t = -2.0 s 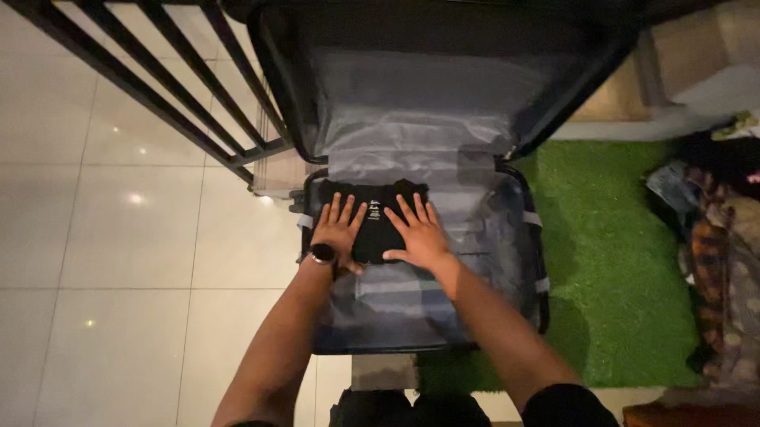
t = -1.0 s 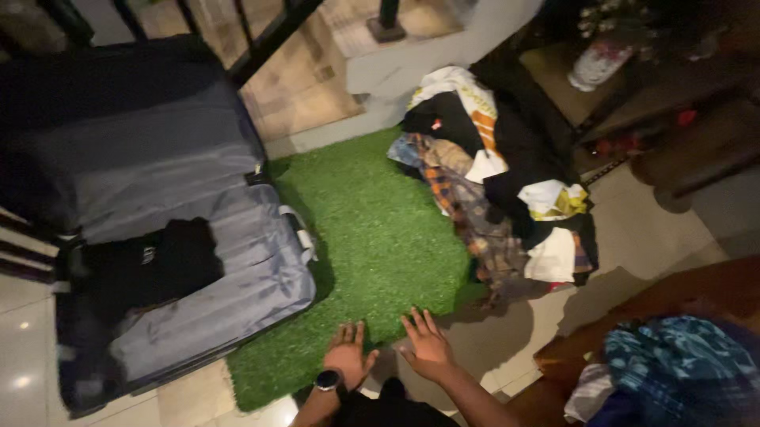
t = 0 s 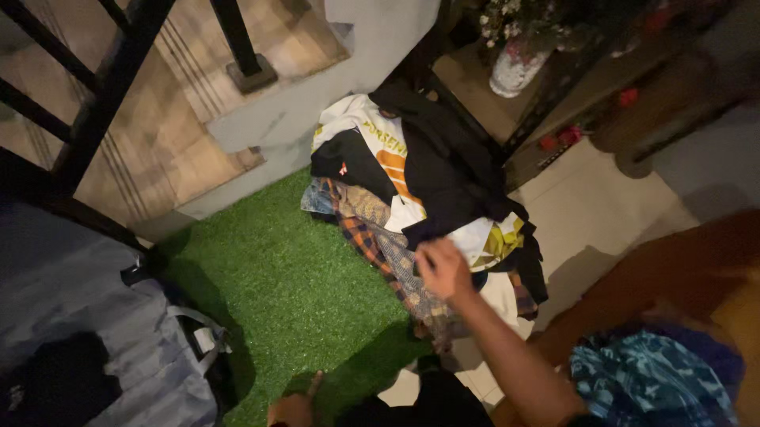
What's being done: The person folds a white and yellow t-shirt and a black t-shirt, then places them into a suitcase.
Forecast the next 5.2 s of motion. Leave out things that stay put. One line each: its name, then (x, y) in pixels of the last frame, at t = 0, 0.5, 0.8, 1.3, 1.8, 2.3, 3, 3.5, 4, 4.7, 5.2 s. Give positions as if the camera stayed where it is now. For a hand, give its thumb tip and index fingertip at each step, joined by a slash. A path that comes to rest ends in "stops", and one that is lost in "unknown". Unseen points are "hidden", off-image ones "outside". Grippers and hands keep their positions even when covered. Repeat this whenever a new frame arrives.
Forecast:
white and yellow t-shirt: (391, 166) (391, 166) (391, 166) (408, 180) (391, 210) (309, 376) (347, 361) (355, 354) (324, 367) (318, 382) (318, 379)
black garment: (445, 172) (454, 147) (458, 152) (473, 149) (450, 167) (440, 177) (443, 185) stops
left hand: (310, 409)/(315, 373) (386, 349)/(375, 347) (447, 214)/(433, 207) (396, 194)/(403, 195) (338, 234)/(351, 230) (252, 362)/(261, 355) (416, 336)/(418, 339) (352, 383)/(356, 378) (338, 400)/(315, 381) outside/(281, 424) outside
right hand: (418, 255)/(422, 252) (465, 194)/(466, 189) (474, 197)/(469, 191) (493, 195)/(492, 189) (438, 209)/(435, 181) (441, 183)/(441, 165) (420, 353)/(393, 324) (400, 325)/(385, 329) (355, 355)/(350, 349) (348, 373)/(330, 357) (367, 321)/(350, 310)

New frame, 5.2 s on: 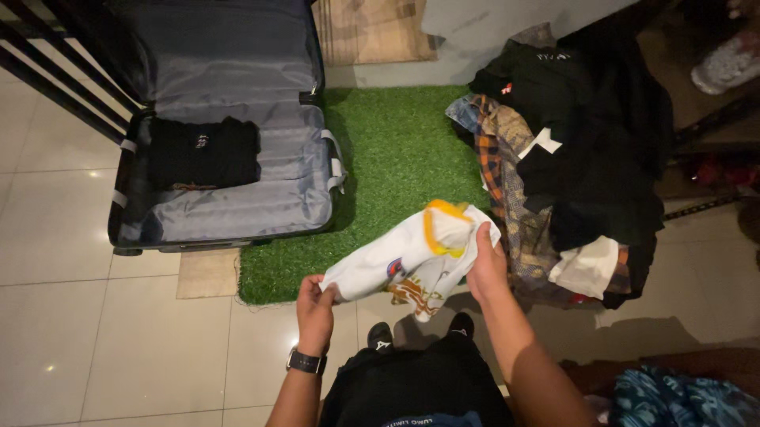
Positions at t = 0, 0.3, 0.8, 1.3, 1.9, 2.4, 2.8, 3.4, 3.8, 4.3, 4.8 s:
white and yellow t-shirt: (410, 259) (415, 269) (452, 298) (474, 297) (519, 306) (549, 327) (518, 323) (485, 318) (461, 300) (444, 292) (426, 292)
left hand: (333, 285)/(328, 279) (361, 299)/(344, 271) (416, 299)/(412, 262) (468, 323)/(467, 323) (511, 315)/(502, 288) (481, 310)/(486, 302) (409, 335)/(408, 325) (363, 336)/(357, 334) (347, 306)/(342, 306) (335, 304)/(324, 303) (310, 293)/(305, 291)
right hand: (487, 224)/(470, 214) (483, 234)/(457, 223) (528, 265)/(489, 258) (523, 335)/(512, 315) (569, 322)/(540, 306) (618, 323)/(597, 291) (606, 278)/(606, 268) (591, 255)/(589, 250) (569, 243)/(568, 240) (555, 260)/(562, 261) (555, 271)/(558, 265)

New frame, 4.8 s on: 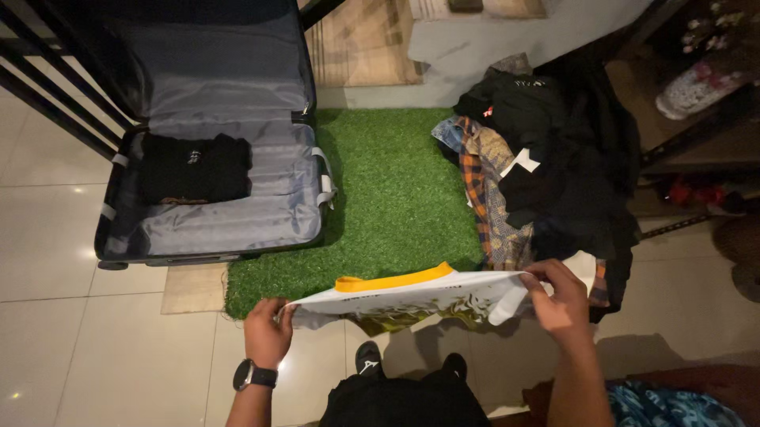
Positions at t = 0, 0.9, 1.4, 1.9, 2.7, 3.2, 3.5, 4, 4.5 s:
white and yellow t-shirt: (404, 301) (432, 303) (431, 307) (426, 302) (427, 213) (393, 177) (389, 182) (394, 199) (395, 207)
left hand: (290, 305)/(286, 304) (300, 309)/(294, 306) (300, 307)/(295, 308) (265, 293)/(262, 291) (285, 152)/(280, 151) (301, 93)/(296, 90) (311, 107)/(309, 106) (333, 136)/(331, 133) (352, 139)/(347, 140)
right hand: (523, 278)/(526, 273) (564, 270)/(565, 264) (566, 271)/(569, 266) (582, 264)/(589, 261) (570, 143)/(572, 141) (472, 91)/(474, 90) (452, 104)/(453, 102) (445, 122)/(446, 118) (403, 131)/(412, 135)

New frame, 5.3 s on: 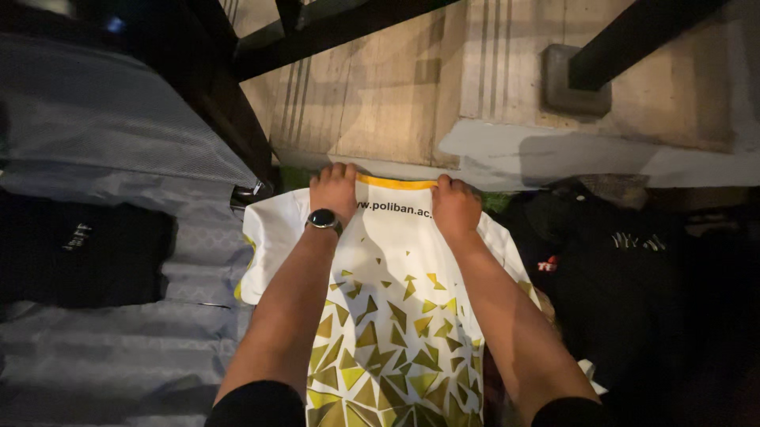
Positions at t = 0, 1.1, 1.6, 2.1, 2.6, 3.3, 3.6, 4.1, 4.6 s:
white and yellow t-shirt: (394, 308) (379, 351) (373, 358) (371, 362) (373, 346) (378, 357) (367, 347) (359, 369) (368, 353)
left hand: (348, 186)/(352, 169) outside outside outside outside outside outside outside outside
right hand: (433, 188)/(441, 184) (508, 321)/(514, 307) (576, 261)/(585, 267) (542, 301)/(548, 285) outside outside outside (233, 322)/(244, 298) (269, 240)/(270, 235)

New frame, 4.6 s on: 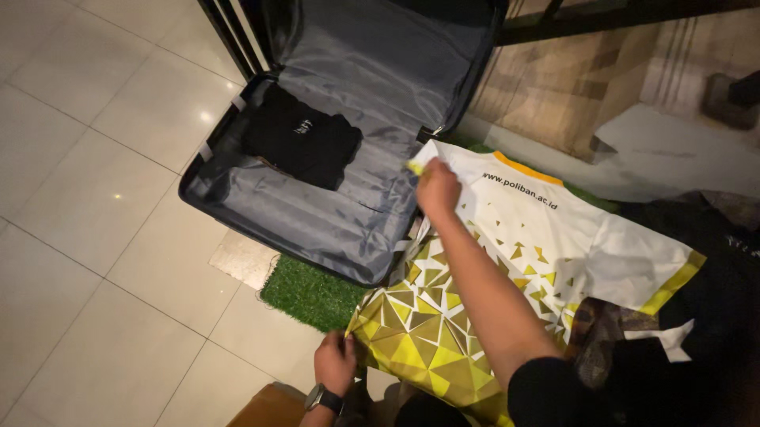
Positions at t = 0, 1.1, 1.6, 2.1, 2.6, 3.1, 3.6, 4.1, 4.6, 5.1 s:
white and yellow t-shirt: (481, 285) (473, 279) (473, 279) (490, 287) (492, 284) (491, 277) (477, 277) (480, 274) (471, 268) (474, 275)
left hand: (349, 337)/(345, 338) (352, 344)/(347, 352) (375, 367)/(363, 370) (395, 363)/(379, 350) (379, 367)/(370, 362) (369, 363)/(364, 358) (370, 367)/(365, 368) (370, 364)/(366, 366) (352, 356)/(350, 360) (361, 373)/(360, 370)
right hand: (427, 176)/(428, 172) (476, 187)/(488, 181) (500, 198)/(501, 177) (530, 205)/(534, 193) (481, 162)/(478, 158) (470, 150)/(465, 146) (456, 142)/(455, 133) (477, 162)/(476, 158) (459, 183)/(466, 160) (397, 358)/(405, 351)

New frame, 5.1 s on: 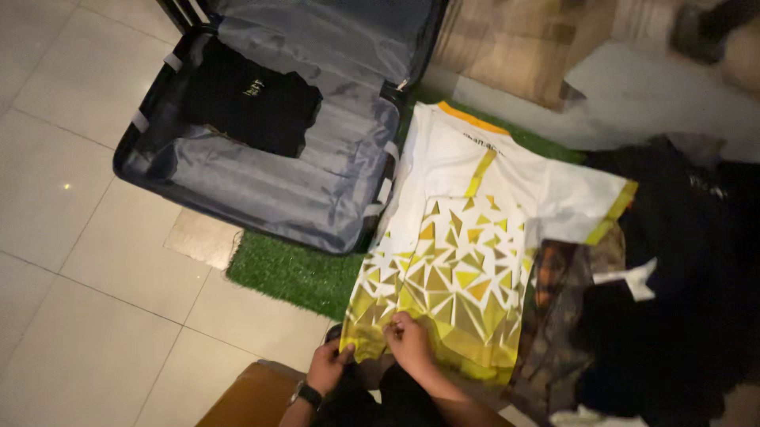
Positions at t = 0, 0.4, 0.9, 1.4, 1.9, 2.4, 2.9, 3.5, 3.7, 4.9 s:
white and yellow t-shirt: (457, 240) (461, 246) (464, 248) (461, 242) (461, 242) (461, 242) (461, 242) (461, 237) (460, 242) (477, 227)
left hand: (352, 345)/(352, 342) (356, 344)/(361, 347) (333, 361)/(337, 360) (346, 353)/(345, 345) (383, 330)/(386, 308) (381, 328)/(382, 300) (396, 298)/(390, 269) (418, 268)/(411, 245) (435, 200)/(431, 182) (453, 149)/(445, 145)
right hand: (386, 327)/(393, 320) (381, 334)/(385, 339) (375, 359)/(376, 354) (394, 379)/(398, 374) (406, 271)/(408, 260) (399, 207)/(397, 191) (398, 201)/(402, 173) (477, 173)/(490, 176) (477, 176)/(485, 177) (481, 194)/(480, 167)

